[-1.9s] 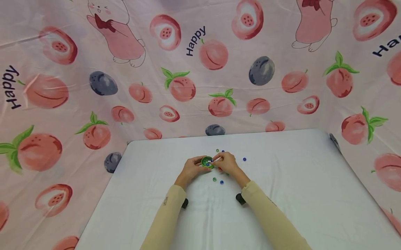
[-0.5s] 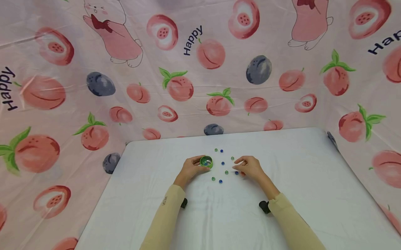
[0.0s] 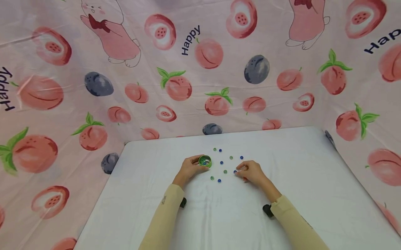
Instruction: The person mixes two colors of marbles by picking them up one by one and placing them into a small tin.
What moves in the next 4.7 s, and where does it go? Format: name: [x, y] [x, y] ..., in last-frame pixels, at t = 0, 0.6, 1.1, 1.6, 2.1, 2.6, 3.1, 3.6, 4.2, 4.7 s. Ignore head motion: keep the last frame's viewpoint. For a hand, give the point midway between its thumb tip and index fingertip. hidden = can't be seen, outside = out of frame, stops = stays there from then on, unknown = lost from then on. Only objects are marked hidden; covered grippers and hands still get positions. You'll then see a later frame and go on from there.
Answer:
blue glass marble: [235, 172] [235, 171] [230, 164] [217, 158] [208, 161] hidden hidden hidden hidden hidden
right hand: [229, 171] [228, 172] [223, 165] [210, 159] [202, 160] [203, 161] [213, 162] [228, 160] [234, 157] [234, 158]

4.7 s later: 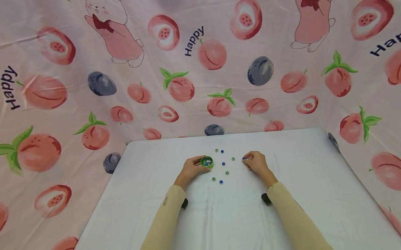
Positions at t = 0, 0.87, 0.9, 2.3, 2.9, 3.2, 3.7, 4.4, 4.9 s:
blue glass marble: [244, 159] [230, 159] [228, 160] [211, 161] hidden hidden hidden hidden hidden
right hand: [236, 159] [222, 160] [221, 160] [205, 160] [219, 160] [225, 158] [226, 157] [225, 158] [223, 161]

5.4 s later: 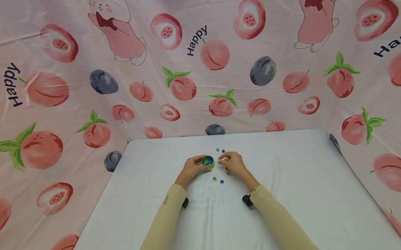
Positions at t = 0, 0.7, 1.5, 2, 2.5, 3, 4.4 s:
green glass marble: [219, 160] [210, 161] hidden hidden hidden hidden hidden
green glass marble: [227, 173] [227, 173] [227, 173] [227, 172] [228, 172] [223, 163] hidden
right hand: [211, 160] [204, 161] [218, 164] [219, 172] [220, 173] [215, 164] [209, 163]

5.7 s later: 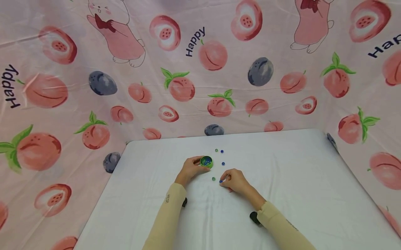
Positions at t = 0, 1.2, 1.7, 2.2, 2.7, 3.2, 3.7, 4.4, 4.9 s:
blue glass marble: [221, 181] [210, 161] [208, 162] hidden hidden hidden hidden hidden hidden
green glass marble: [214, 179] [214, 179] [214, 179] [214, 179] [214, 179] [214, 179] [213, 178] [216, 166] [211, 160]
right hand: [213, 182] [205, 161] [202, 162] [205, 163] [209, 173] [207, 179] [206, 179] [209, 167] [204, 162]

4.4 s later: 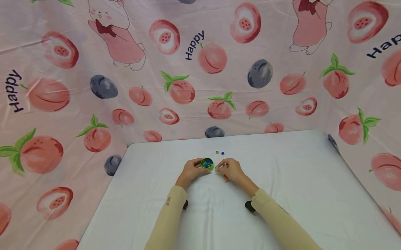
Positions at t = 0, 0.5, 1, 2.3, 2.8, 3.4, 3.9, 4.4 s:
green glass marble: [217, 168] [211, 162] hidden hidden hidden hidden hidden hidden
blue glass marble: [224, 165] hidden hidden [224, 165] [219, 160] [210, 162] hidden hidden
right hand: [209, 168] [205, 163] [207, 163] [216, 165] [211, 161] [205, 161] [207, 161] [215, 154]

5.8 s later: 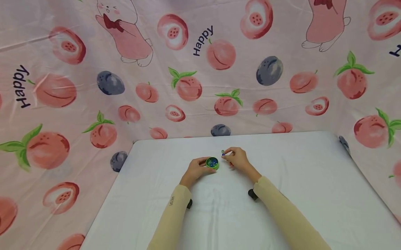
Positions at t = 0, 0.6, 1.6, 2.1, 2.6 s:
blue glass marble: [224, 154] [215, 160] hidden hidden hidden
right hand: [215, 156] [209, 161] [216, 151] [215, 152] [210, 155]

